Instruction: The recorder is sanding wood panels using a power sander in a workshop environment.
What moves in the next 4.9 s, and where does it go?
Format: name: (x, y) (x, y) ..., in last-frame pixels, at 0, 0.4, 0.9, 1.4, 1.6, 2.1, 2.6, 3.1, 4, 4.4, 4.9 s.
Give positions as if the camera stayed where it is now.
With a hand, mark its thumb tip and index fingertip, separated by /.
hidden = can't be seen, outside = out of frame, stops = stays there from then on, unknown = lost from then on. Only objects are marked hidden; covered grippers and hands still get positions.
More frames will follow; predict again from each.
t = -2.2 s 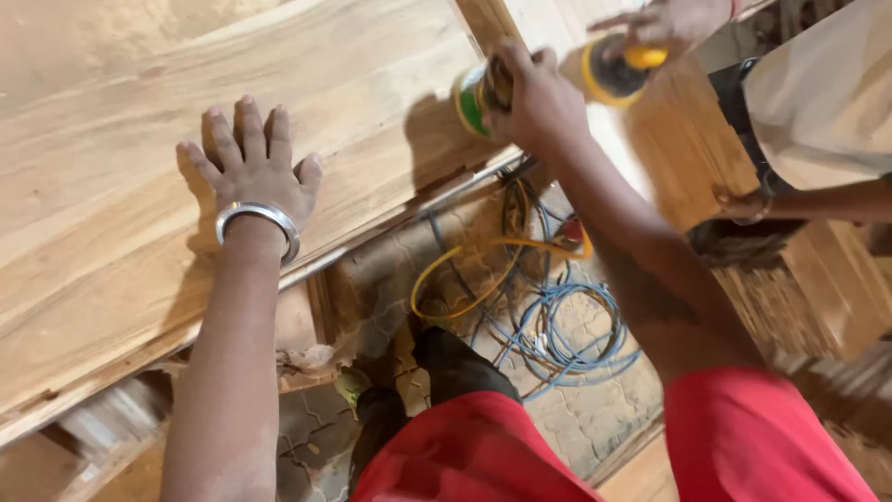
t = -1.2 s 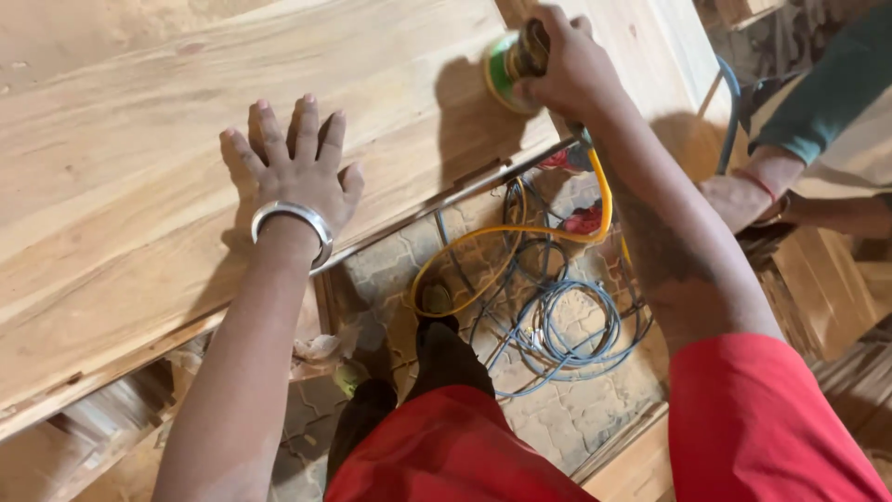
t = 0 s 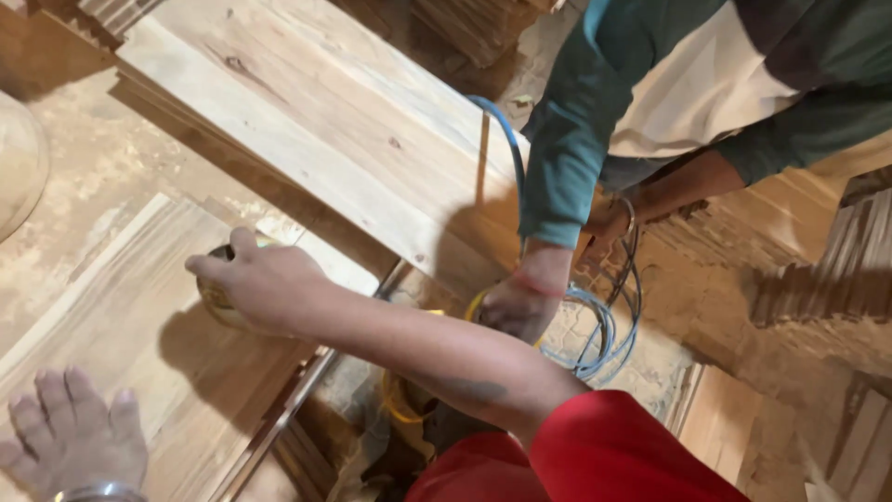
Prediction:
green and black power sander with yellow hose: (227, 283) (215, 292) (215, 303) (243, 268) (283, 284) (248, 344) (260, 396) (362, 201) (97, 379) (105, 372) (115, 362)
left hand: (126, 395)/(66, 370) (145, 392)/(81, 365) (75, 423)/(4, 410) (95, 404)/(36, 375) (100, 400)/(39, 373) (102, 403)/(38, 372) (111, 410)/(41, 380) (92, 432)/(21, 398) (204, 492)/(144, 471) (182, 472)/(144, 458) (171, 497)/(168, 483)
right hand: (223, 306)/(190, 277) (204, 302)/(168, 273) (231, 302)/(201, 273) (270, 290)/(220, 233) (298, 294)/(258, 233) (279, 360)/(240, 307) (284, 412)/(287, 380) (375, 221)/(363, 168) (117, 384)/(79, 353) unknown

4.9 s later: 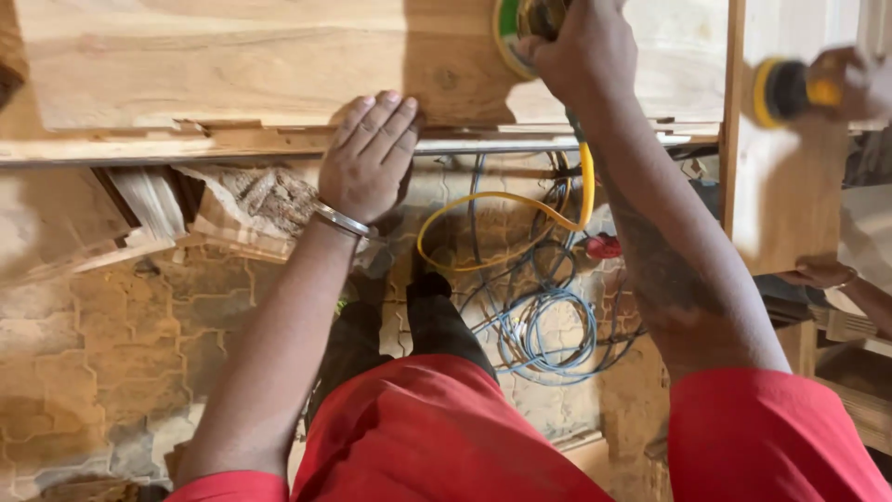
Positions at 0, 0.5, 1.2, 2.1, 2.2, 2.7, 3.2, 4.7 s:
green and black power sander with yellow hose: (530, 28) (540, 39) (566, 62) (594, 69) (620, 85) (584, 49) (717, 93) (578, 19)
left hand: (410, 134)/(416, 125) (402, 124)/(411, 111) (402, 119)/(426, 100) (440, 141)/(431, 96) (453, 133)/(436, 86) (639, 55)/outside (708, 129)/(730, 79) (571, 48)/outside
right hand: (521, 45)/(557, 2) (535, 62)/(578, 11) (558, 89)/(611, 19) (581, 87)/(638, 36) (598, 100)/(659, 47) (577, 80)/(608, 26) (750, 129)/(775, 102) (707, 108)/(734, 86)

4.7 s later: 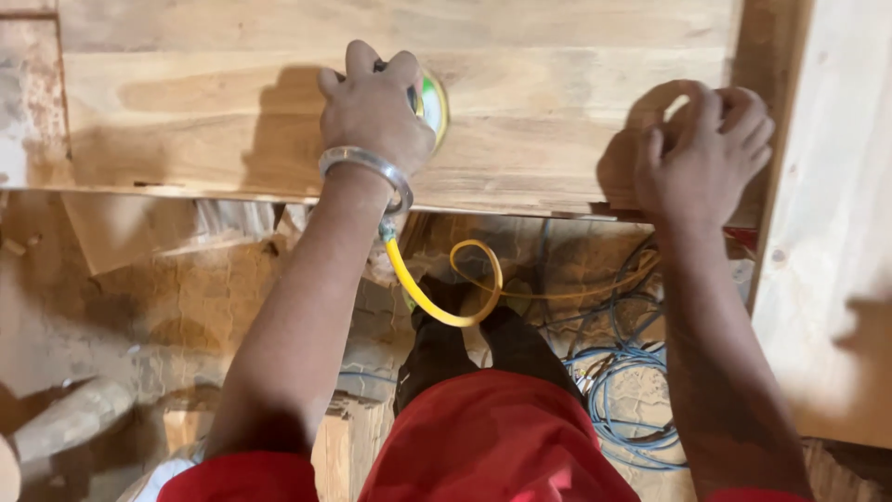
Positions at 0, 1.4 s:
green and black power sander with yellow hose: (413, 109) (452, 154)
left hand: (414, 137)/(413, 89) (479, 209)/(487, 136)

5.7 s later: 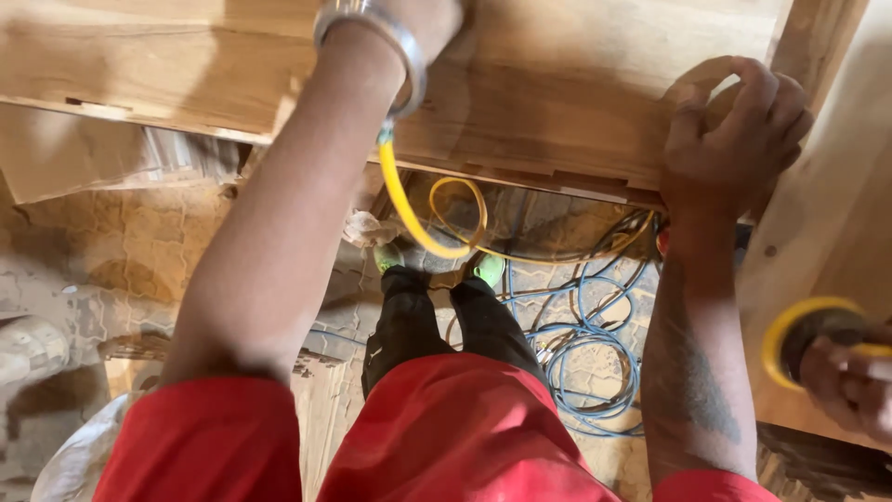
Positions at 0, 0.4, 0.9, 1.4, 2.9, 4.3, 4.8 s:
green and black power sander with yellow hose: hidden (350, 22) (410, 80) (413, 94) (188, 226) (48, 231) (57, 236)
right hand: (695, 114)/(734, 78) (699, 107)/(739, 66) (683, 101)/(725, 56) (402, 122)/(439, 47) (201, 248)/(152, 173) (82, 251)/outside (80, 250)/(0, 192)

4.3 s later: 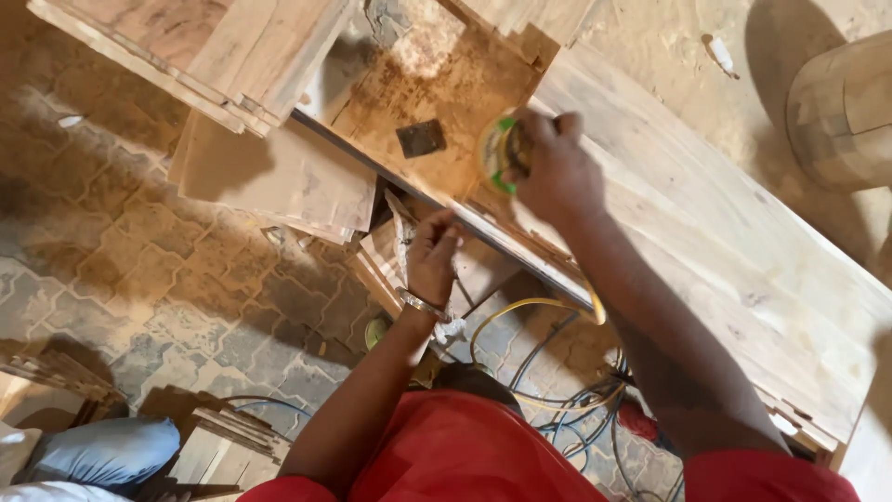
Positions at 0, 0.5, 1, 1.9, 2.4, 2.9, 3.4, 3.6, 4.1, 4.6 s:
green and black power sander with yellow hose: (513, 153) (504, 158) (521, 151) (552, 26) (535, 208) (668, 273) (525, 181) (498, 160) (513, 109) (655, 206)
left hand: (454, 231)/(454, 218) (406, 210)/(399, 197) (462, 221)/(457, 209) (308, 383)/(296, 375) (392, 284)/(390, 273) (525, 233)/(523, 167) (418, 156)/(438, 131) (391, 128)/(406, 100) (413, 106)/(415, 91) (508, 146)/(501, 95)
right hand: (507, 177)/(521, 112) (503, 175)/(515, 112) (520, 174)/(530, 105) (536, 44)/outside (532, 233)/(542, 165) (652, 291)/(697, 239) (522, 207)/(543, 145) (498, 187)/(515, 118) (508, 136)/(525, 67) (637, 221)/(686, 174)

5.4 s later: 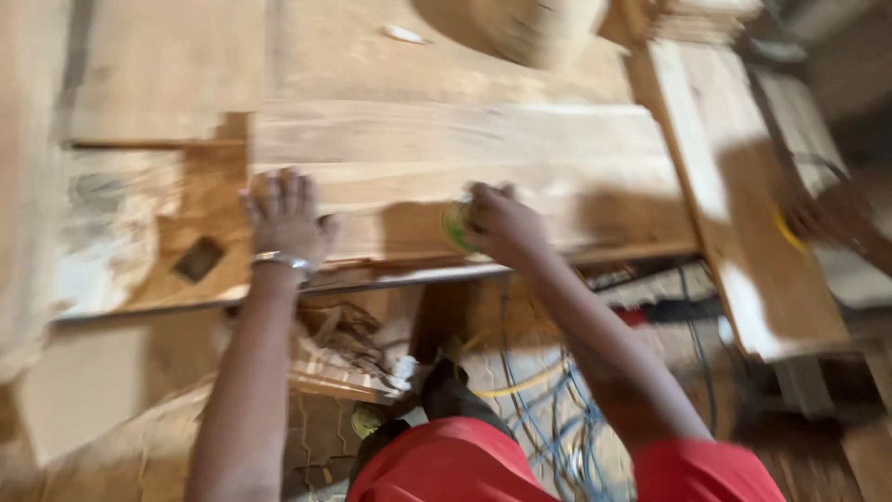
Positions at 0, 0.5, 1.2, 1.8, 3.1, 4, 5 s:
green and black power sander with yellow hose: (468, 223) (553, 205) (358, 151) (297, 150) (345, 126) (417, 158) (423, 172)
left hand: (343, 212)/(309, 174) (354, 205)/(318, 163) (368, 239)/(320, 187) (350, 246)/(327, 216) (352, 235)/(320, 208) (425, 165)/(417, 140) (430, 193)/(423, 162)
right hand: (467, 237)/(471, 194) (545, 221)/(566, 173) (364, 177)/(351, 114) (307, 163)/(281, 102) (350, 148)/(345, 93) (594, 184)/(599, 162) (607, 172)/(612, 159)

